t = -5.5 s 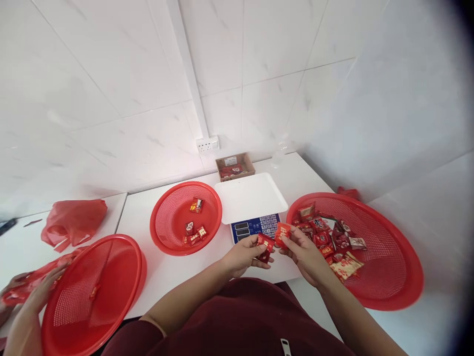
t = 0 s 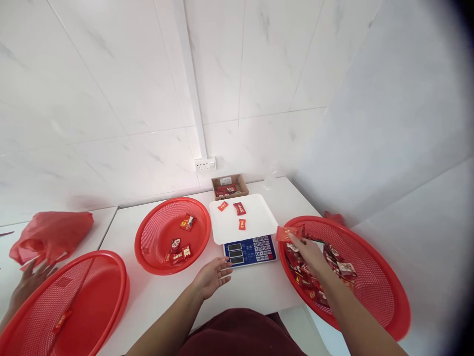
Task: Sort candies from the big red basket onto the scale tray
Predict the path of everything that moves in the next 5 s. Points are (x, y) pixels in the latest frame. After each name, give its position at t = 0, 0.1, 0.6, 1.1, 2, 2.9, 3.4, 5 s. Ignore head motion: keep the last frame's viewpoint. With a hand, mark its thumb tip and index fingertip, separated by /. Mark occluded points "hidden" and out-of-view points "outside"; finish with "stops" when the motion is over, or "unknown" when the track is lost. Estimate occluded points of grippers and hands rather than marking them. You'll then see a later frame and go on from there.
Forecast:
small orange-red candy: (223, 206) (223, 206) (223, 206) (223, 206) (222, 208) (230, 216) stops
square red snack packet: (279, 231) (274, 227) (257, 217) (251, 216) (250, 212) stops
dark red and white candy: hidden hidden (258, 227) (234, 222) stops
left hand: (224, 259)/(227, 259) (222, 259)/(225, 259) (209, 265)/(212, 264) (214, 263)/(216, 263) (207, 264)/(209, 264) (219, 264)/(220, 265) (218, 271)/(220, 271) (216, 267)/(216, 266)

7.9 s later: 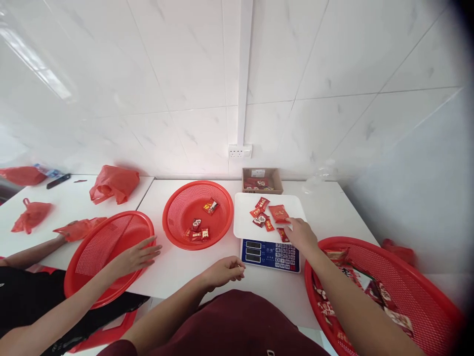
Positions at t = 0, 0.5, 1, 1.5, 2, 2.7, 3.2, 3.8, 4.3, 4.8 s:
red plastic mesh basket: (110, 258) (110, 258) (110, 258) (110, 258) (135, 204) (167, 204) (202, 206) stops
small orange-red candy: (269, 225) (268, 226) (287, 230) hidden hidden hidden hidden hidden hidden hidden
square red snack packet: (279, 214) (279, 214) (279, 214) (279, 214) (279, 214) (279, 214) (279, 214) (288, 210) (274, 196) (245, 201)
small red and yellow candy: (283, 234) (281, 230) (279, 225) stops
left hand: (246, 271)/(244, 271) (244, 272)/(243, 271) (242, 273)/(240, 272) (235, 261)/(237, 253) (175, 214)/(166, 205) (187, 220)/(189, 217) (245, 230)/(243, 213) (295, 221)/(285, 205) (276, 204)/(270, 195) (223, 216)/(216, 207)
right hand: (285, 225)/(284, 221) (271, 224)/(269, 217) (287, 231)/(285, 225) (305, 274)/(316, 260) (300, 277)/(310, 260) (300, 277)/(310, 261) (300, 277)/(309, 261) (299, 280)/(309, 262) (300, 281)/(309, 262) (325, 278)/(335, 269)

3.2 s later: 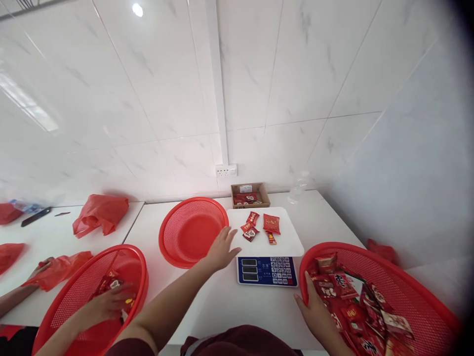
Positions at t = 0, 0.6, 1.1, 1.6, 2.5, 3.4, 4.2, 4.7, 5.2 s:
square red snack packet: (272, 223) (276, 223) (261, 211) (232, 219) (186, 232) stops
red packet with white label: hidden hidden hidden hidden hidden (347, 291) (250, 230) stops
red packet with white print: hidden hidden hidden hidden hidden (338, 295) (272, 235) stops
left hand: (238, 248)/(235, 230) (285, 233)/(274, 218) (265, 217)/(259, 209) (216, 236)/(208, 227) (219, 258)/(220, 244) (238, 278)/(242, 265) (240, 287)/(245, 274) (245, 290)/(248, 276) (247, 293)/(249, 278)
right hand: (298, 292)/(305, 273) (298, 295)/(305, 274) (298, 297)/(305, 274) (321, 290)/(329, 278) (310, 292)/(307, 273) (341, 292)/(341, 286) (295, 243)/(301, 233) (354, 319)/(360, 305) (372, 304)/(379, 304)

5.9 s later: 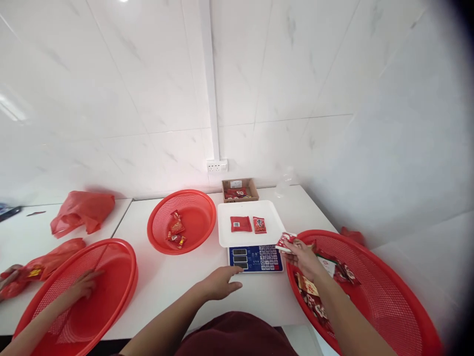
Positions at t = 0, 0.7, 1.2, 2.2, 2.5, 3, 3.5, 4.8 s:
red packet with white label: (241, 223) (241, 223) (241, 223) (241, 223) (241, 223) (241, 223) (241, 223) (207, 219)
white and red snack packets: (286, 242) (259, 226) (252, 221) stops
small red and white candy: hidden hidden hidden (342, 275) (274, 237) (256, 234) stops
left hand: (241, 286)/(244, 271) (226, 286)/(229, 270) (226, 288)/(230, 272) (229, 297)/(233, 280) (232, 298)/(235, 279) (222, 300)/(227, 282) (236, 291)/(240, 275) (213, 219)/(204, 214)
right hand: (282, 242)/(287, 241) (260, 230)/(261, 223) (271, 235)/(270, 229) (333, 271)/(333, 274) (274, 236)/(274, 233) (329, 279)/(340, 275) unknown

